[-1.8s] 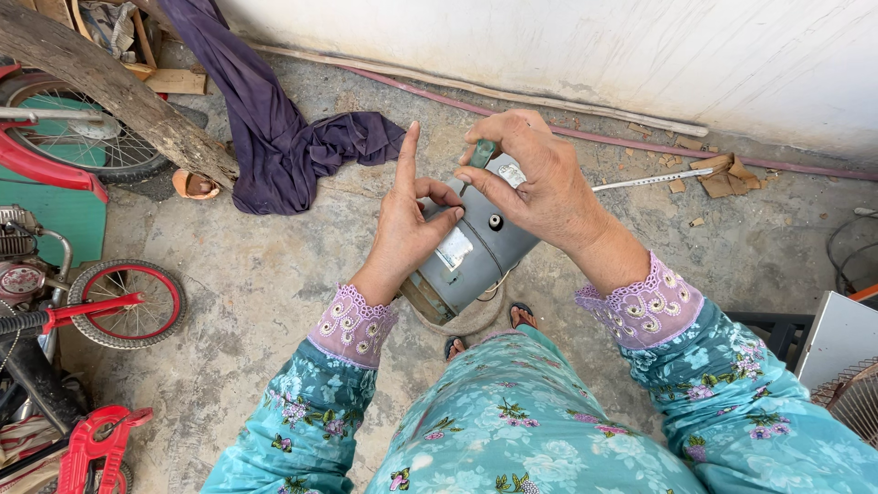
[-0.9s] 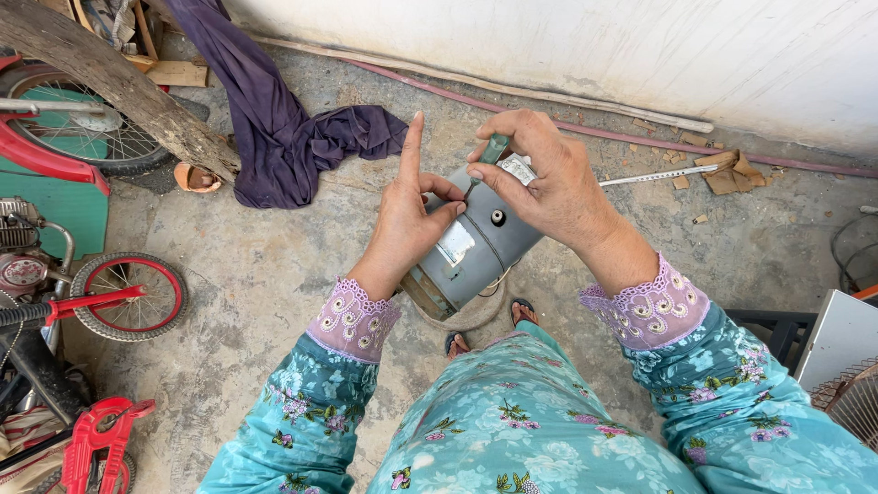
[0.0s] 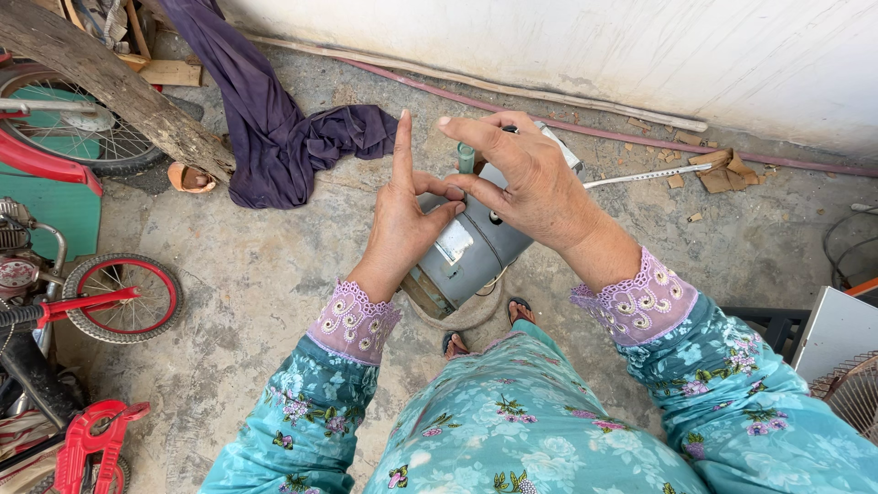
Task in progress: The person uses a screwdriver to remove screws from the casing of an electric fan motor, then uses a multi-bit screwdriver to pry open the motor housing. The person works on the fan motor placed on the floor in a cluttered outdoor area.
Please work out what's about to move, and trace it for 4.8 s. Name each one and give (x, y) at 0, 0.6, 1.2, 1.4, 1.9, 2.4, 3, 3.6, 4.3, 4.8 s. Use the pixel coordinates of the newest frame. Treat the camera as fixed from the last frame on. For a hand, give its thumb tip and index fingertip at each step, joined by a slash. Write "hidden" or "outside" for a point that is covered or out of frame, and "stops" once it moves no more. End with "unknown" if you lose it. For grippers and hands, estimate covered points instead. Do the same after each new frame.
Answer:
green-handled screwdriver: (466, 162) (469, 169) (490, 161) (484, 163) (481, 163) (484, 160) (539, 103) (537, 73) (528, 92) (526, 86)
gray electric fan motor: (479, 233) (476, 235) (474, 233) (474, 234) (474, 231) (474, 230) (478, 213) (465, 210) (472, 223) (476, 214)
left hand: (457, 206)/(395, 112) (456, 204)/(402, 110) (454, 207)/(413, 111) (454, 208)/(410, 109) (453, 200)/(411, 108) (454, 201)/(418, 108) (442, 205)/(428, 129) (424, 218)/(380, 160) (435, 224)/(391, 174) (434, 218)/(388, 170)
right hand: (452, 190)/(447, 129) (458, 188)/(456, 150) (477, 173)/(481, 128) (475, 177)/(474, 138) (472, 177)/(471, 140) (475, 174)/(472, 130) (548, 69)/(560, 28) (539, 45)/(527, 34) (526, 63)/(517, 58) (528, 52)/(516, 46)

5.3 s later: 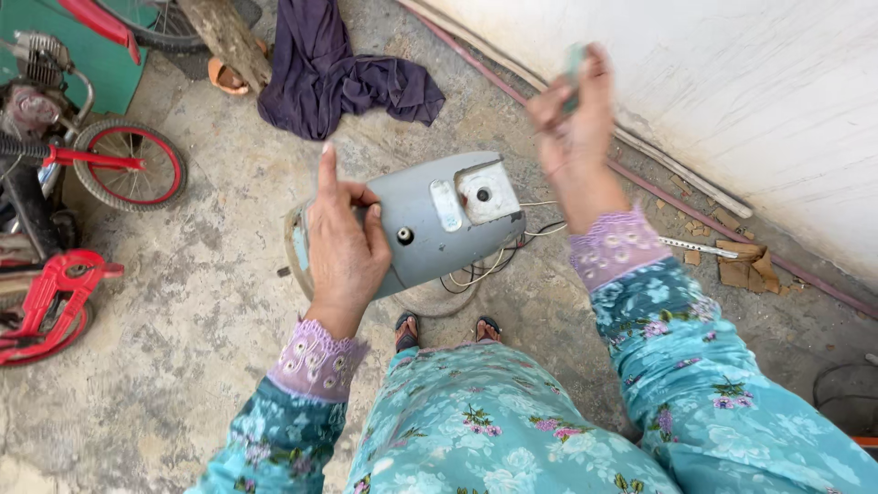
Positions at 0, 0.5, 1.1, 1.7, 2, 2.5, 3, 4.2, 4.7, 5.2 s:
green-handled screwdriver: (571, 85) (527, 105) (413, 152) (409, 166) (417, 172) (429, 175) (429, 178) (415, 189) (445, 174) (431, 176)
gray electric fan motor: (409, 225) (408, 232) (416, 240) (413, 241) (418, 243) (413, 246) (410, 250) (419, 249) (420, 243) (411, 242)
left hand: (368, 213)/(320, 149) (374, 213)/(337, 147) (390, 211)/(347, 128) (390, 207)/(354, 123) (385, 204)/(353, 126) (385, 213)/(354, 138) (382, 219)/(354, 145) (387, 203)/(359, 130) (388, 202)/(368, 136) (376, 205)/(357, 136)
right hand: (585, 51)/(581, 37) (533, 72)/(536, 54) (402, 153)/(417, 92) (401, 171)/(412, 112) (412, 170)/(428, 117) (427, 167)/(447, 124) (427, 167)/(440, 134) (409, 190)/(414, 153) (449, 159)/(463, 128) (430, 166)/(447, 133)

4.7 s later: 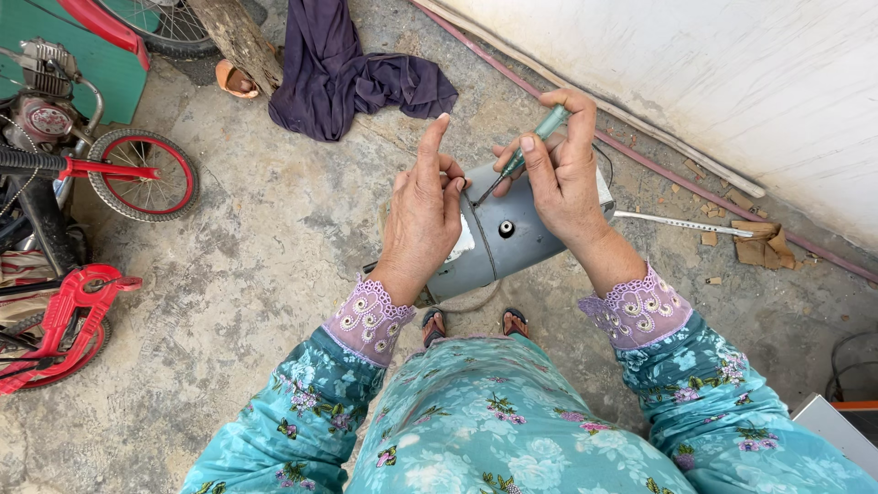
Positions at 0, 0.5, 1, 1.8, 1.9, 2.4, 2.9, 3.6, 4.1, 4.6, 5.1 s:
green-handled screwdriver: (521, 154) (509, 156) (501, 160) (524, 155) (509, 170) (500, 207) (477, 207) (438, 201) (482, 209) (500, 214) (441, 204)
gray electric fan motor: (494, 225) (489, 225) (484, 227) (463, 223) (461, 223) (451, 219) stops
left hand: (456, 186)/(443, 118) (447, 189)/(435, 118) (448, 193)/(437, 122) (414, 195)/(395, 135) (411, 195)/(397, 136) (408, 198)/(397, 137) (402, 192)/(386, 131) (398, 186)/(367, 124) (404, 187)/(377, 126) stops
right hand: (527, 137)/(541, 105) (508, 146)/(526, 110) (493, 156)/(505, 122) (525, 140)/(537, 108) (507, 162)/(519, 131) (481, 213)/(500, 186) (454, 221)/(458, 192) (415, 219)/(437, 197) (452, 219)/(470, 210) (475, 218)/(489, 213) (432, 234)/(436, 209)

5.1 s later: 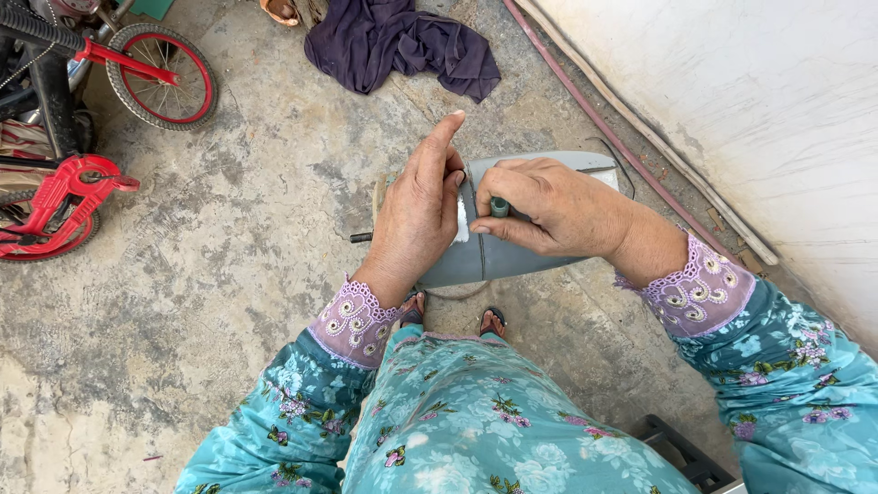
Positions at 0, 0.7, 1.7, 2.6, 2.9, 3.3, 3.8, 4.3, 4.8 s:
green-handled screwdriver: (499, 207) (529, 213) (529, 228) (548, 223) (562, 178) (544, 145) (552, 155) (540, 162) (532, 161)
left hand: (454, 178)/(456, 112) (455, 181)/(465, 123) (456, 184)/(466, 125) (461, 185)/(470, 122) (471, 194)/(480, 127) (474, 200)/(478, 132) (478, 206)/(471, 129) (480, 208)/(463, 112) (481, 206)/(458, 108)
right hand: (481, 236)/(493, 211) (503, 236)/(515, 214) (503, 253)/(516, 230) (522, 223)/(532, 214) (551, 173)/(562, 166) (545, 122)/(547, 120) (550, 137)/(554, 132) (530, 151)/(537, 147) (526, 154)/(522, 138)

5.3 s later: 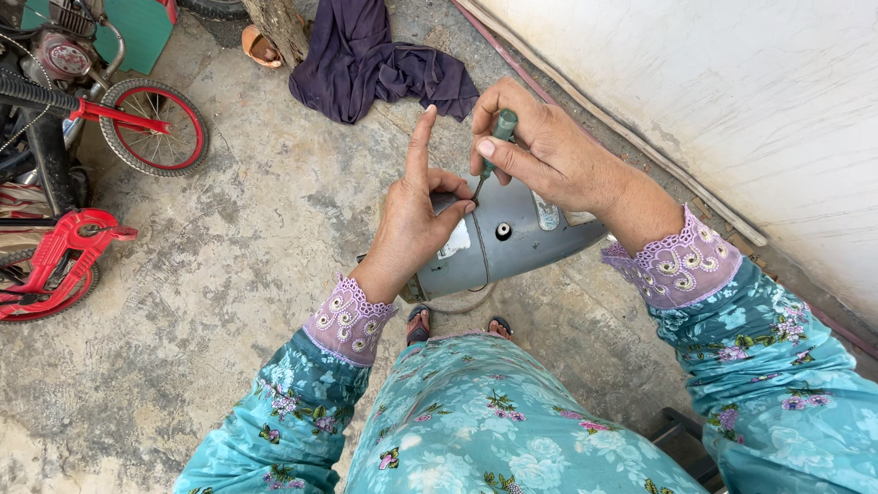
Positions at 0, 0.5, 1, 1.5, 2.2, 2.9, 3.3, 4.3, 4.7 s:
green-handled screwdriver: (494, 148) (485, 147) (486, 155) (490, 157) (480, 161) (476, 160) (485, 164) (561, 126) (550, 117)
gray electric fan motor: (492, 229) (493, 230) (494, 230) (493, 230) (493, 229) (494, 228) (495, 226) (498, 219) (493, 204)
left hand: (468, 207)/(424, 109) (467, 205)/(420, 106) (468, 204)/(421, 108) (466, 204)/(423, 107) (471, 204)/(419, 106) (469, 200)/(422, 104) (470, 199)/(424, 102) (496, 264)/(455, 136) (479, 224)/(460, 202)
right hand: (481, 143)/(482, 132) (463, 161)/(470, 122) (464, 173)/(471, 136) (469, 169)/(479, 136) (465, 189)/(457, 132) (460, 189)/(446, 128) (468, 188)/(473, 143) (542, 129)/(542, 112) (531, 122)/(531, 117)

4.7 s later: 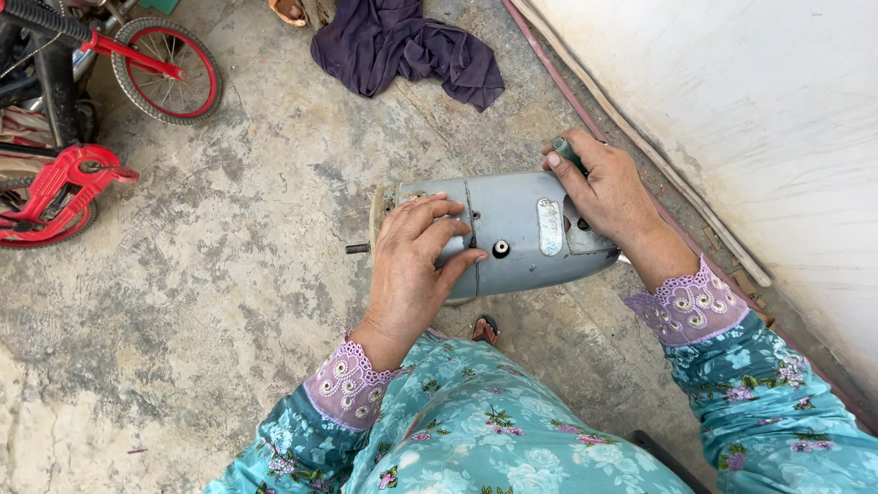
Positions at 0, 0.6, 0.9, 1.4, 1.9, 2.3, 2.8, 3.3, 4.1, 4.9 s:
green-handled screwdriver: (568, 154) (562, 199) (538, 200) (528, 191) (471, 156) (474, 180) (479, 229) (486, 204) (484, 197) (472, 172)
gray electric fan motor: (497, 236) (480, 228) (454, 238) (449, 239) (452, 235) (454, 236) (455, 228) stops
left hand: (480, 257)/(464, 233) (419, 186)/(406, 180) (365, 171)/(358, 179) (374, 167)/(366, 172) (379, 163)/(368, 166) (381, 162)/(368, 168) (392, 162)/(375, 165) (392, 163)/(375, 166) stops
right hand: (548, 156)/(548, 150) (543, 207)/(528, 195) (516, 208)/(504, 195) (511, 198)/(497, 193) (463, 167)/(453, 141) (470, 193)/(471, 162) (468, 246)/(488, 239) (470, 207)/(493, 181) (471, 208)/(487, 188) (461, 176)/(467, 152)

